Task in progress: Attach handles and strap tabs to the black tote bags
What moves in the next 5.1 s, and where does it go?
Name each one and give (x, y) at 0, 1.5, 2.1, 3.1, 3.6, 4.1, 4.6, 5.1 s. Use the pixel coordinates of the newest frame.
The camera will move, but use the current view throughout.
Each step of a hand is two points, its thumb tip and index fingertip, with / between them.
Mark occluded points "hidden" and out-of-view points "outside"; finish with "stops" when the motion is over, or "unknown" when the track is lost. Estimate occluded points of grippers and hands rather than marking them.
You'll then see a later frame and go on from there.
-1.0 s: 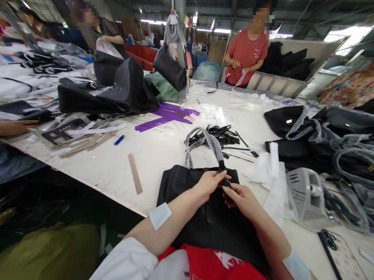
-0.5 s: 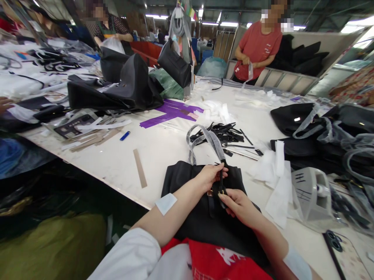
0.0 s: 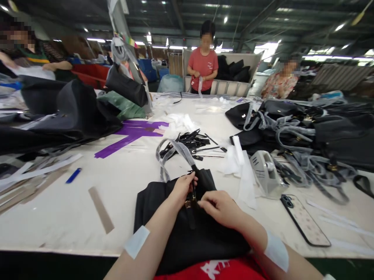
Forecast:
white protective paper strip: hidden (161, 182) (174, 201) (178, 200) (177, 196) (177, 195) (180, 193) (183, 205)
left hand: (196, 171)/(197, 179) (163, 182)/(162, 188) (180, 195)/(180, 203) (183, 196)/(182, 205) (181, 191)/(180, 199) (181, 191)/(181, 199) (186, 189)/(187, 194) (192, 185)/(193, 191)
right hand: (201, 201)/(205, 209) (180, 188)/(189, 191) (193, 177)/(188, 177) (195, 173)/(192, 171) (194, 176)/(191, 174) (195, 174)/(193, 172) (190, 181)/(186, 179) (191, 178)/(197, 180)

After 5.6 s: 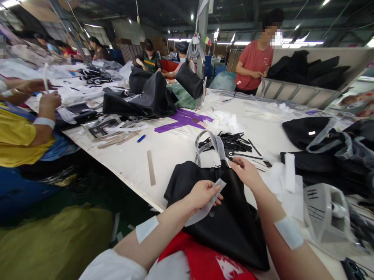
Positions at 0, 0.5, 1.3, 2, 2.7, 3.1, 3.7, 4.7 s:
black tote bag with wrapped handles: (219, 212) (219, 211) (217, 212) (220, 211) (206, 204) (195, 178) hidden (213, 196)
white protective paper strip: (207, 205) (212, 208) (206, 203) (204, 196) (202, 195) hidden hidden (208, 193)
left hand: (225, 185)/(220, 193) (220, 178)/(220, 186) (215, 172)/(219, 183) (214, 171)/(219, 179) (213, 171)/(215, 180) (218, 177)/(222, 176) unknown
right hand: (229, 163)/(231, 161) (218, 165)/(218, 166) (218, 172)/(213, 174) (223, 172)/(215, 163) (217, 170)/(218, 183) unknown

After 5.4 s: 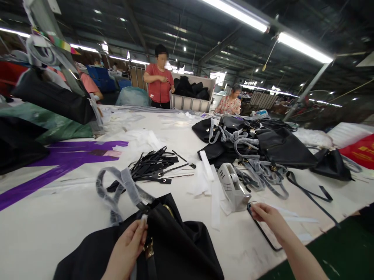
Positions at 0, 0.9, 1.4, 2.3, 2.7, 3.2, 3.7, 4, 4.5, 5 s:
black tote bag with wrapped handles: (149, 249) outside outside outside outside outside outside outside outside outside
white protective paper strip: (137, 253) outside outside outside outside outside outside (148, 228) (149, 225) outside
left hand: (148, 220)/(148, 230) (143, 223)/(146, 234) (149, 221)/(151, 228) (150, 221)/(154, 231) (151, 224)/(153, 233) (146, 220)/(149, 234) (158, 231)/(162, 245) (145, 231)/(150, 228) (147, 231)/(152, 227) (152, 233)/(152, 238)
right hand: (251, 204)/(252, 212) (136, 233)/(138, 241) (110, 259)/(122, 266) (145, 219)/(157, 225) (146, 222)/(157, 229) (152, 232)/(154, 235) (151, 234)/(162, 240) (153, 219)/(157, 236) (151, 228)/(155, 234) (152, 228)/(153, 235)

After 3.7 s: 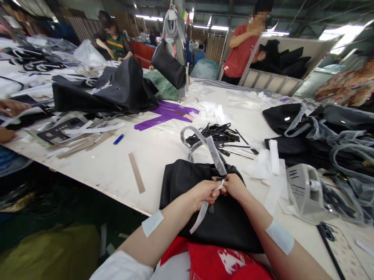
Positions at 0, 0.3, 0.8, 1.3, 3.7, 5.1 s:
white protective paper strip: (204, 208) (214, 175) (216, 173) (201, 201) hidden hidden
left hand: (221, 181)/(223, 191) (214, 175)/(214, 176) (214, 176)/(216, 176) (216, 179)/(217, 182) (233, 181)/(229, 168) unknown
right hand: (214, 180)/(220, 188) (223, 170)/(219, 183) (221, 175)/(220, 181) (218, 176)/(216, 182) (247, 184)/(245, 188) (328, 166)/(331, 165)

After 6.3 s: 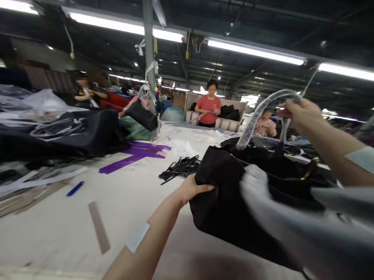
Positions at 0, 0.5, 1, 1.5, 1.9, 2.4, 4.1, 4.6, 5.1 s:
black tote bag with gold buckle: (257, 198) (205, 217) (202, 225) (194, 218) (188, 212) (195, 239) (192, 233) (197, 213) (206, 244)
black leather strap tab: hidden hidden hidden hidden hidden (214, 156) (180, 191) (184, 175) (209, 188)
left hand: (214, 188)/(210, 182) (171, 221)/(172, 220) (172, 202)/(167, 198) (200, 212)/(191, 226) (199, 219)/(193, 230) (207, 249)/(202, 249) (175, 199)/(178, 209) (184, 184)/(182, 190) (209, 194)/(210, 202)
right hand: (286, 103)/(279, 107) (211, 166)/(210, 167) (213, 222)/(207, 214) (200, 176)/(200, 175) (199, 174)/(200, 172) (210, 162)/(206, 162) (181, 194)/(183, 195) (209, 193)/(206, 198) (217, 186)/(207, 188)

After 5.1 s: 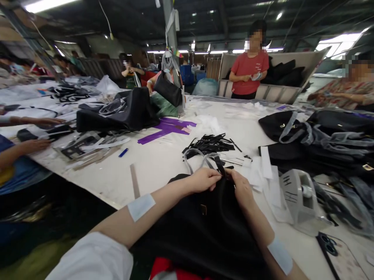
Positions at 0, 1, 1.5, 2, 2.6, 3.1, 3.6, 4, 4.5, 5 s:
black tote bag with gold buckle: (207, 226) (212, 230) (212, 233) (212, 230) stops
black leather strap tab: (223, 173) (233, 173) (231, 177) stops
left hand: (221, 179)/(221, 187) (222, 171)/(226, 170) (227, 178)/(231, 176) (228, 179)/(230, 179) (229, 181)/(229, 184) (224, 180)/(232, 178) (228, 177)/(230, 179) (231, 179)/(233, 172) (233, 180)/(240, 176) (231, 175)/(233, 174)
right hand: (233, 172)/(221, 172) (239, 178)/(239, 180) (234, 181)/(233, 181) (236, 179)/(236, 177) (232, 184)/(234, 184) (235, 181)/(235, 184) (238, 179)/(237, 177) (241, 180)/(237, 176) (242, 181)/(241, 180) (235, 184)/(235, 184)

